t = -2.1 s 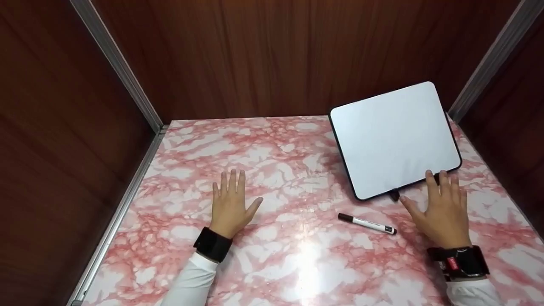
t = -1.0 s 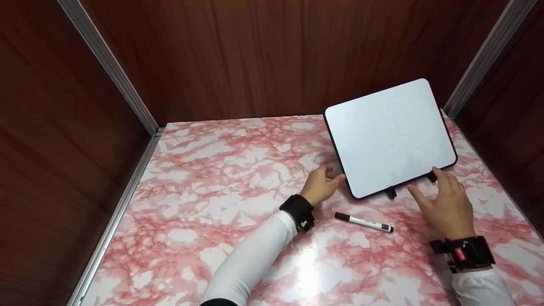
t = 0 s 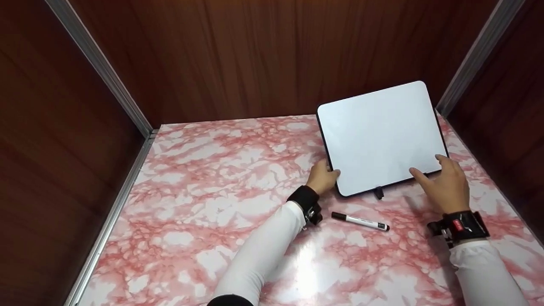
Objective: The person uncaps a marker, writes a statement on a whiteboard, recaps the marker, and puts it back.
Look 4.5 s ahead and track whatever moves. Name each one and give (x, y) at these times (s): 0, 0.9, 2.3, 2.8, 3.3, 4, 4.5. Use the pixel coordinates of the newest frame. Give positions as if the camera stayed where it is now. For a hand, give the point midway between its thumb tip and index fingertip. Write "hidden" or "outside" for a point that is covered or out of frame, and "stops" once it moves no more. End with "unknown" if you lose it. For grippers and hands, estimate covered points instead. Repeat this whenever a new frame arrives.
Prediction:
black-framed whiteboard: (382, 138) (364, 141) (325, 148) (323, 151) (321, 158) (321, 174) (322, 183)
white dry-erase marker: (361, 222) (361, 222) (353, 219) (354, 222) (353, 220) (346, 228) (341, 230)
black marker cap: (339, 216) (339, 216) (338, 216) (339, 217) (337, 210) (330, 219) (324, 221)
left hand: (342, 165) (314, 163) (284, 165) (282, 168) (279, 175) (276, 191) (275, 200)
right hand: (428, 160) (414, 155) (358, 211) (358, 224) (357, 222) (350, 228) (343, 231)

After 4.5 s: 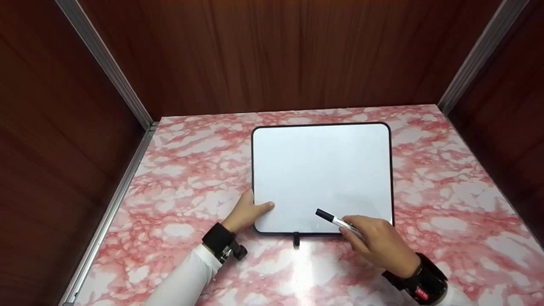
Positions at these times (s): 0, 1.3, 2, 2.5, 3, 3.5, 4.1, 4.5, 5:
white dry-erase marker: (342, 224) (326, 221) (321, 227) (320, 232) (320, 232) (320, 234) (339, 224) stops
black marker cap: (325, 215) (311, 218) (311, 226) (309, 231) (309, 231) (308, 232) (272, 204) (249, 187) (227, 176)
left hand: (276, 194) (313, 215) (310, 228) (308, 232) (307, 233) (306, 232) (273, 205) (253, 188) (232, 176)
right hand: (344, 225) (330, 221) (327, 227) (325, 232) (325, 235) (325, 235) (344, 227) stops

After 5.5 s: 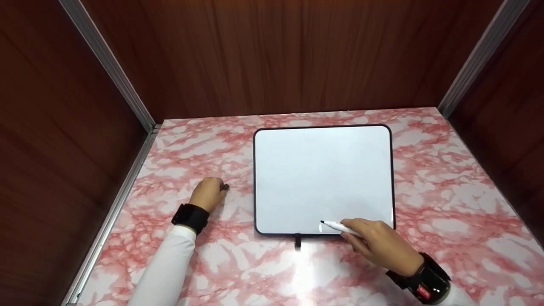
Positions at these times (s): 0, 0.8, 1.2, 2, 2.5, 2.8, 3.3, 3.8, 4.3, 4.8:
white dry-erase marker: (341, 227) (341, 226) (341, 217) (340, 202) (342, 212) (338, 210) (337, 204) (315, 195) (299, 184) (290, 175)
left hand: (231, 187) (228, 190) (241, 176) (271, 192) stops
right hand: (345, 229) (344, 229) (345, 218) (341, 211) (342, 204) (340, 204) (323, 199) (306, 187) (289, 177) (284, 171)

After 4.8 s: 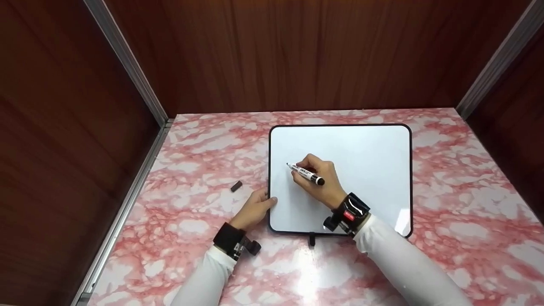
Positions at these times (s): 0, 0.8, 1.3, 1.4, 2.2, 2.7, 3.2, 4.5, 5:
white dry-erase marker: (306, 173) (301, 167) (300, 168) (300, 169) (299, 183) (302, 180) (301, 178) (310, 169) (309, 172)
right hand: (300, 169) (296, 163) (296, 164) (296, 165) (296, 181) (297, 177) (298, 173) (305, 163) (305, 167)

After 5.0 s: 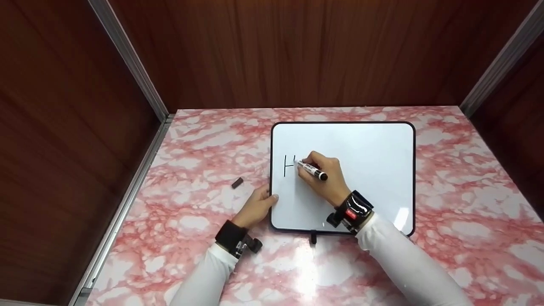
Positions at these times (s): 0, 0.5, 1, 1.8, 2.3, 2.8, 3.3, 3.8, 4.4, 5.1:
white dry-erase marker: (311, 170) (311, 178) (310, 185) (315, 181) (320, 179) (319, 174) (313, 180) (317, 186) (323, 184) (329, 172)
right hand: (307, 164) (307, 174) (306, 181) (310, 176) (316, 174) (314, 169) (308, 175) (312, 181) (319, 181) (323, 166)

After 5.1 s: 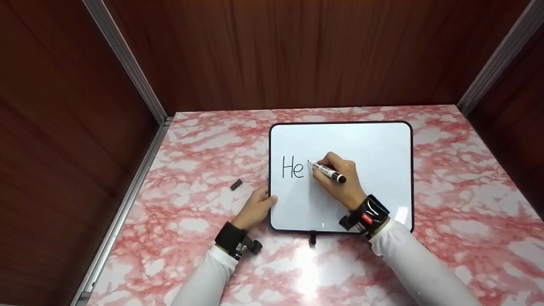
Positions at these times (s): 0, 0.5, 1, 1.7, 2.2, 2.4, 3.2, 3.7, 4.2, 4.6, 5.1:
white dry-erase marker: (327, 172) (326, 166) (326, 173) (326, 183) (328, 184) (329, 183) (333, 167) (333, 172) (333, 179) (333, 184) (336, 186)
right hand: (322, 166) (321, 161) (320, 168) (321, 179) (324, 180) (325, 179) (328, 162) (328, 165) (328, 174) (327, 179) (331, 182)

